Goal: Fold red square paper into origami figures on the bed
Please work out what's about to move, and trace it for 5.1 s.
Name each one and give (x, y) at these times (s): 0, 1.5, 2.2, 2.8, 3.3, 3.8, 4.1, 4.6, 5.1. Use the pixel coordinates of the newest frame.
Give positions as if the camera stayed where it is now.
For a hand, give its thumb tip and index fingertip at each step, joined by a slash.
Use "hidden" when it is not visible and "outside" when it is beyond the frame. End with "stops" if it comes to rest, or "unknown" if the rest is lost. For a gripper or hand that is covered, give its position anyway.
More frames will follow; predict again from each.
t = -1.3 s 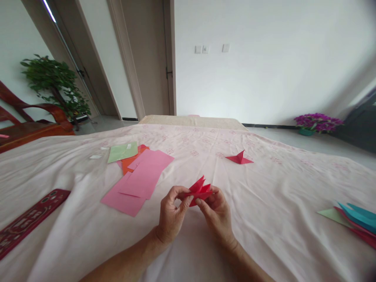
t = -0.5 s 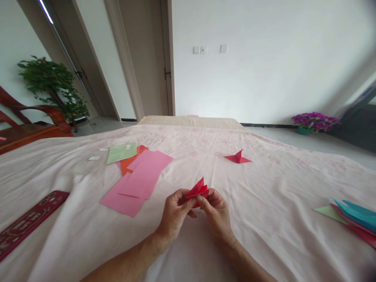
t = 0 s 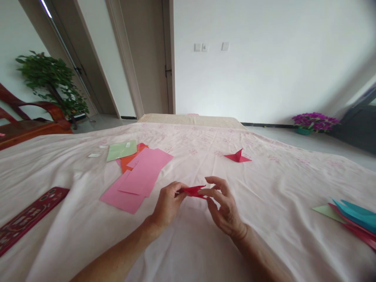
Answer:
red folded origami paper: (194, 191) (193, 203) (192, 204) (201, 190) (199, 192) (199, 191) (199, 190) (198, 191) (200, 195)
left hand: (191, 192)/(193, 190) (190, 197)/(191, 199) (188, 196)/(188, 198) (193, 190)/(194, 189) (200, 195)/(199, 195) (196, 194)/(197, 193) (195, 194)/(197, 192) (193, 193)/(197, 188) (196, 197)/(200, 192)
right hand: (212, 199)/(199, 192) (205, 202)/(197, 202) (206, 204)/(201, 203) (201, 193)/(203, 189) (197, 197)/(201, 191) (204, 196)/(209, 195) (205, 194)/(203, 192) (209, 195)/(199, 187) (202, 199)/(199, 196)

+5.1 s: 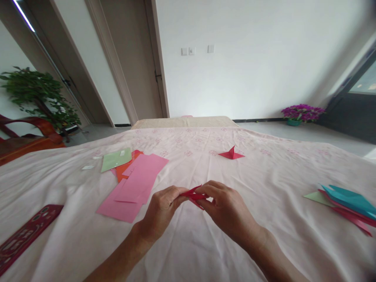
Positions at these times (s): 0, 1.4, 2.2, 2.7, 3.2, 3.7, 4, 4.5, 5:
left hand: (190, 198)/(194, 192) (187, 194)/(190, 195) (189, 197)/(192, 200) (185, 188)/(189, 190) (187, 191)/(191, 192) (186, 192)/(190, 192) (188, 194)/(190, 192) (187, 198)/(188, 195) (190, 199)/(192, 198)
right hand: (196, 199)/(193, 196) (200, 194)/(194, 196) (198, 195)/(197, 200) (204, 186)/(201, 185) (198, 191)/(196, 190) (196, 193)/(196, 192) (197, 195)/(197, 197) (196, 198)/(198, 204) (194, 202)/(191, 199)

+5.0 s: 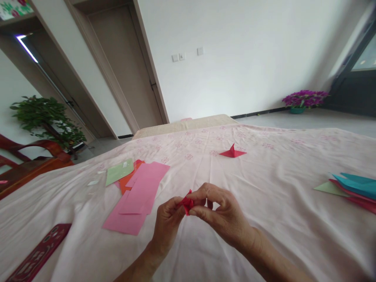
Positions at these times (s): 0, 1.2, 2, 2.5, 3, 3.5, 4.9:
red folded origami paper: (187, 203) (190, 208) (190, 212) (191, 208) (194, 206) (200, 206) (199, 206)
left hand: (189, 206)/(192, 204) (193, 206)/(194, 207) (194, 208)/(192, 214) (192, 205)/(192, 209) (194, 202)/(198, 209) (191, 205)/(194, 203) (197, 245)/(204, 220)
right hand: (189, 209)/(187, 206) (200, 198)/(200, 204) (200, 198)/(202, 205) (201, 193)/(201, 203) (194, 192)/(195, 198) (200, 192)/(201, 198) (206, 204)/(206, 200)

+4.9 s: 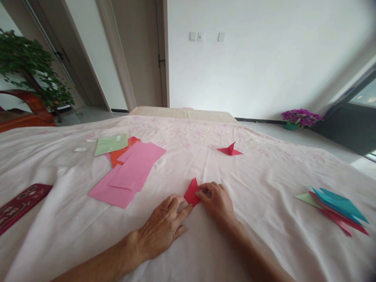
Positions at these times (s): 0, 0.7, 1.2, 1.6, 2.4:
red folded origami paper: (192, 193) (192, 193) (193, 198) (193, 199) (201, 193)
left hand: (185, 226)/(196, 206) (184, 212)/(188, 206) (186, 209)/(197, 203) (193, 203)/(189, 203) (195, 181)/(196, 184)
right hand: (199, 192)/(199, 189) (201, 201)/(197, 202) (204, 205)/(192, 204) (196, 196)/(201, 203) (207, 186)/(203, 189)

